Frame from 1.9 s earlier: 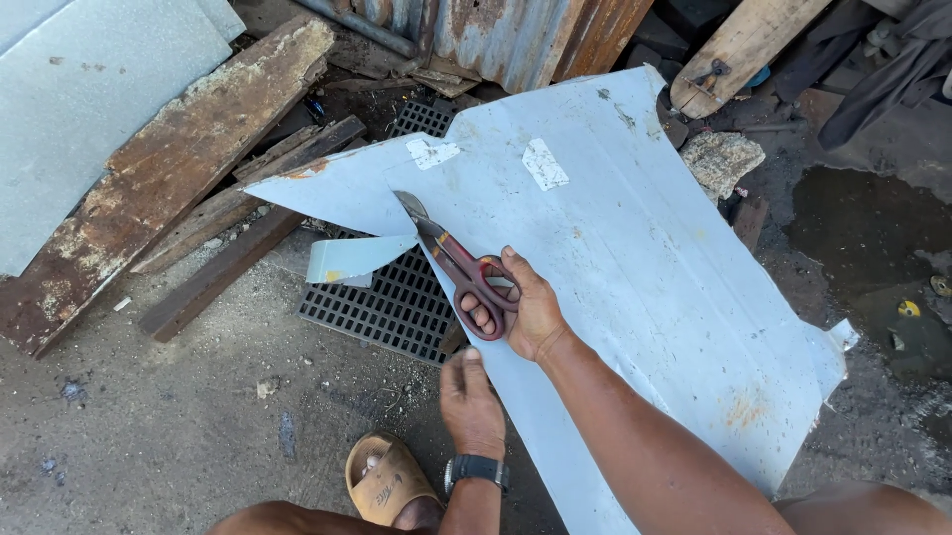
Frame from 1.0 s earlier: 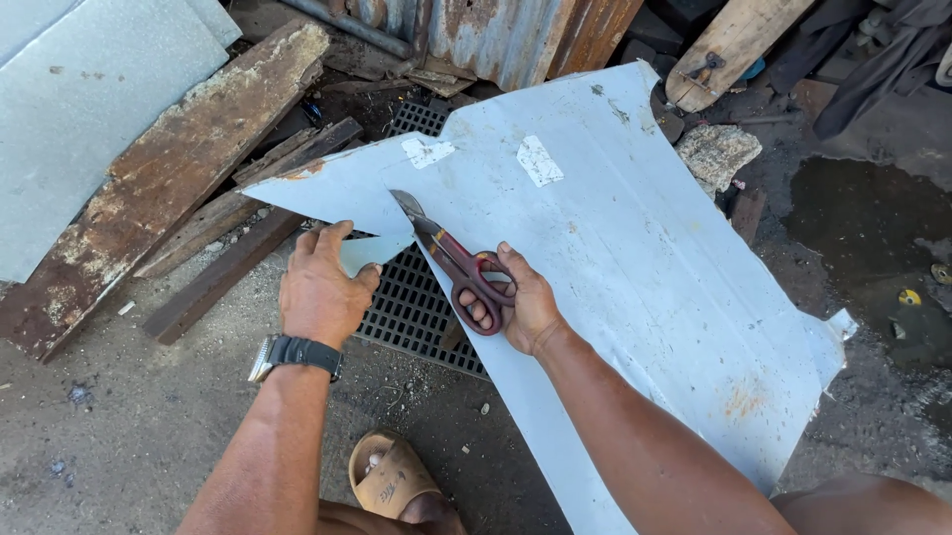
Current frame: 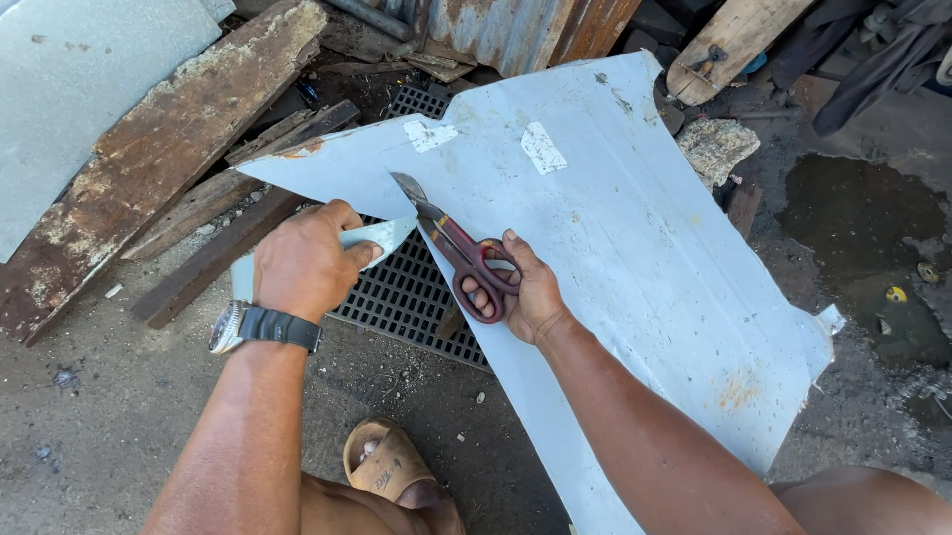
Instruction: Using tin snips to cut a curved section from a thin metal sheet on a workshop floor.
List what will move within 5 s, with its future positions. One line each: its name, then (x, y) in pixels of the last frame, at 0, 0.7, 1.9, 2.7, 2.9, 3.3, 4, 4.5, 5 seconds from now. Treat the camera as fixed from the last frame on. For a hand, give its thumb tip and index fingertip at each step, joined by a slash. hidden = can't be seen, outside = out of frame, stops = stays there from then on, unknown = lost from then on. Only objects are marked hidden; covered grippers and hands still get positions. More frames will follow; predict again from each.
left hand: (370, 249)/(359, 230) (367, 247)/(358, 234) (393, 256)/(373, 226) (453, 288)/(420, 282) (464, 298)/(446, 300) (474, 319)/(477, 312) (469, 325)/(479, 313) (473, 330)/(489, 321) (480, 327)/(497, 325)
right hand: (505, 231)/(478, 251) (508, 232)/(480, 251) (509, 230)/(480, 251) (527, 227)/(475, 251) (501, 253)/(476, 253) (485, 258)/(479, 258) (473, 247)/(454, 272) (486, 260)/(454, 258) (502, 241)/(461, 256)

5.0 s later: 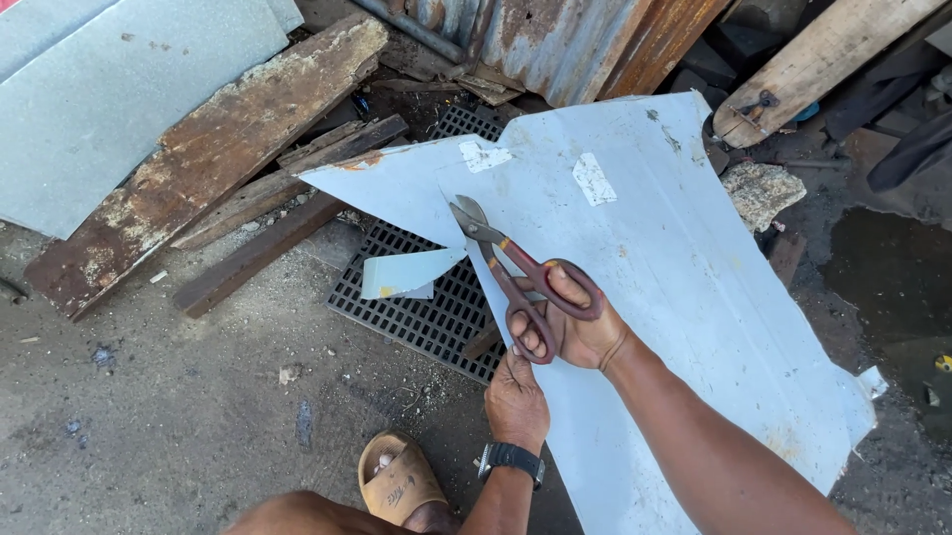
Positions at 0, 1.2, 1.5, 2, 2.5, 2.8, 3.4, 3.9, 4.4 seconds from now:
red-handled tin snips: (518, 270) (495, 262) (494, 243) (494, 256) (496, 261) (492, 260) stops
left hand: (515, 353)/(531, 352) (524, 359)/(530, 379) (525, 359)/(535, 372) (517, 355)/(531, 378) (516, 356)/(536, 370) (504, 293)/(470, 307) (565, 255)/(471, 265) (551, 261)/(469, 264) (553, 242)/(475, 270)
right hand: (553, 270)/(507, 280) (505, 245)/(484, 266) (485, 212)/(474, 223) (501, 237)/(491, 263) (507, 245)/(499, 265) (503, 253)/(500, 267) (556, 238)/(524, 259) (549, 227)/(521, 264) (560, 229)/(528, 253)

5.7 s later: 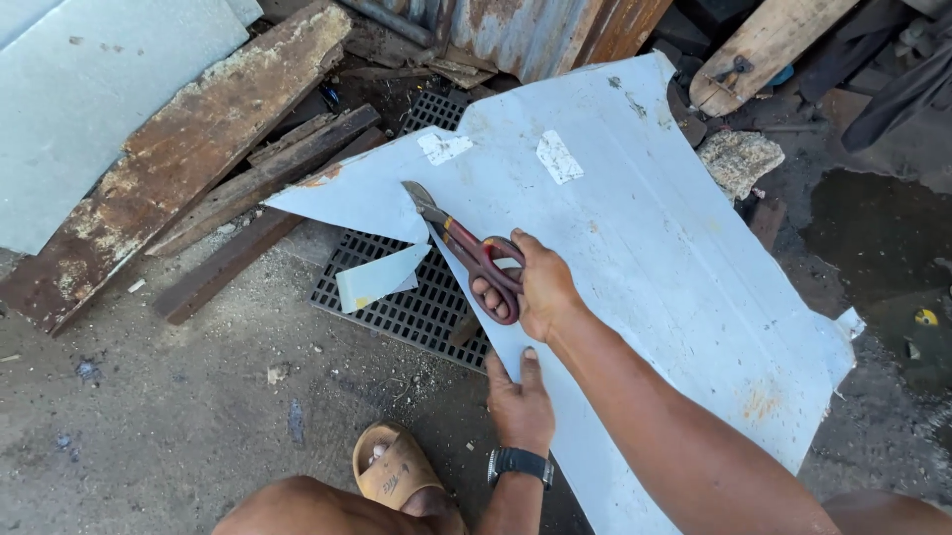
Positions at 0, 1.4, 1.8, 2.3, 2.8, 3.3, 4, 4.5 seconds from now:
left hand: (523, 351)/(507, 343) (526, 352)/(513, 337) (424, 261)/(371, 232) (412, 287)/(387, 267) (384, 246)/(365, 227) (403, 254)/(382, 225) (405, 259)/(379, 226) (438, 248)/(417, 272)
right hand: (518, 232)/(484, 256) (474, 244)/(457, 248) (478, 236)/(476, 264) (481, 238)/(478, 266) (491, 236)/(477, 256) (477, 244)/(468, 263) (449, 251)/(456, 262) (451, 247)/(455, 261)

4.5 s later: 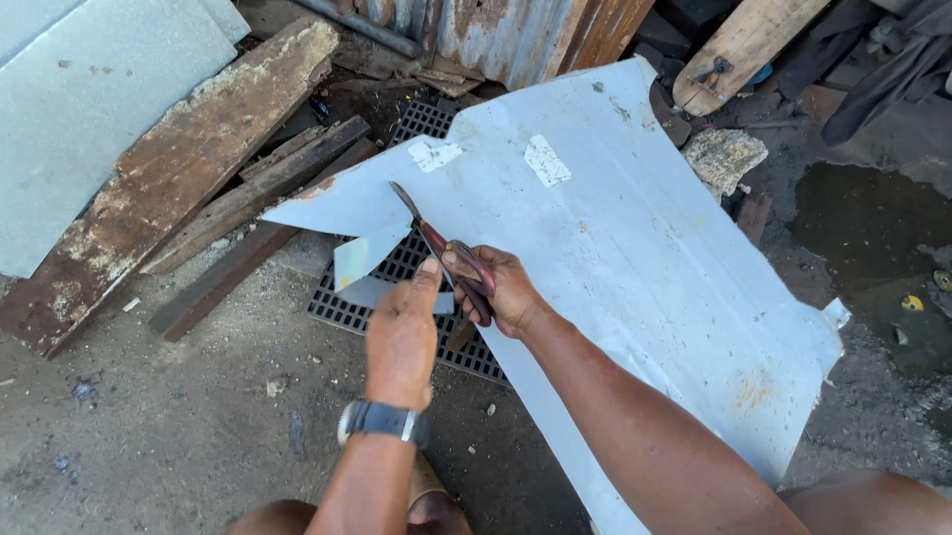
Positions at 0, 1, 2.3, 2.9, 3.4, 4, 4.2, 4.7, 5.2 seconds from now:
red-handled tin snips: (445, 253) (448, 254) (448, 228) (455, 251) (446, 250) stops
left hand: (434, 260)/(415, 283) (471, 259)/(454, 270) (522, 351)/(517, 343) (522, 352)/(514, 337) (522, 352)/(521, 338) (478, 245)/(453, 266) (479, 257)/(449, 271) (478, 259)/(453, 274) (470, 261)/(451, 277)
right hand: (447, 257)/(452, 270) (462, 223)/(446, 278) (459, 174)/(450, 230) (468, 271)/(464, 257) (443, 243)/(449, 256) (453, 256)/(449, 258) (476, 232)/(459, 259) (481, 234)/(460, 249) (469, 213)/(450, 260)

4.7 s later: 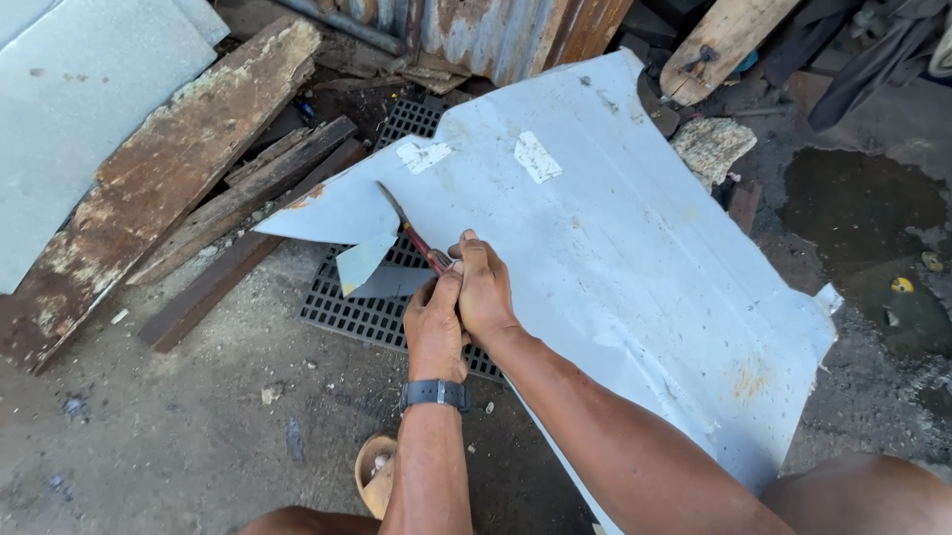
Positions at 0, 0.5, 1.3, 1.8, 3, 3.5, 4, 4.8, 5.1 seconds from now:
red-handled tin snips: (430, 251) (422, 249) (426, 246) (428, 221) (432, 248) (424, 239) stops
left hand: (462, 260)/(438, 275) (453, 262)/(437, 278) (435, 274)/(439, 282) (480, 333)/(482, 326) (484, 340)/(487, 336) (484, 339)/(498, 349) (418, 242)/(431, 270) (457, 224)/(407, 244) (451, 238)/(399, 244)
right hand: (464, 234)/(444, 250) (450, 214)/(434, 261) (458, 241)/(446, 269) (457, 176)/(436, 213) (433, 246)/(432, 251) (417, 228)/(424, 238) (417, 244)/(425, 248) (456, 193)/(434, 238) (453, 219)/(441, 247)

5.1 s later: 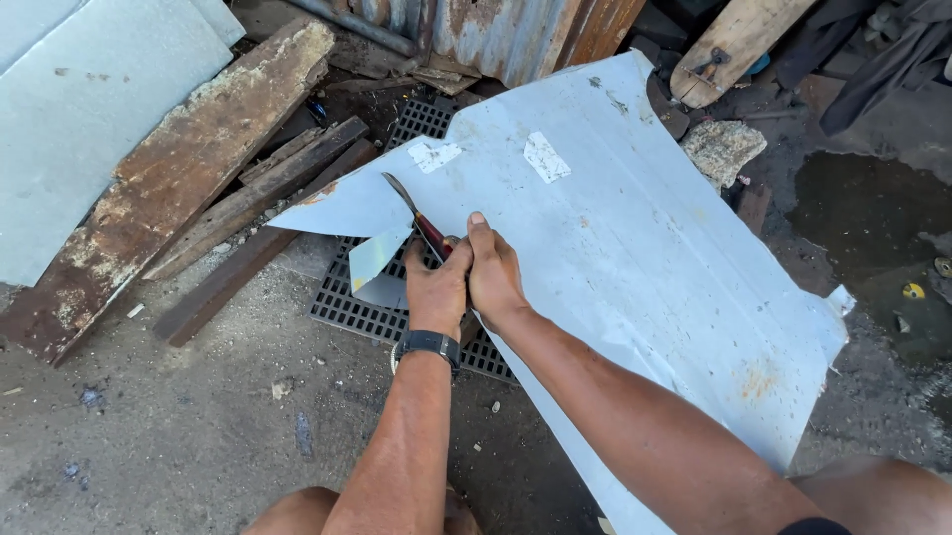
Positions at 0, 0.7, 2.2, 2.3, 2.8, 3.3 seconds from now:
left hand: (466, 235)/(414, 241) (508, 327)/(489, 321) (472, 214)/(459, 255) (468, 217)/(468, 266) (445, 246)/(448, 263) (507, 323)/(485, 318)
right hand: (469, 217)/(455, 245) (457, 253)/(458, 244) (467, 176)/(450, 224) (463, 177)/(450, 224) (452, 210)/(445, 244) (441, 248)/(445, 242)

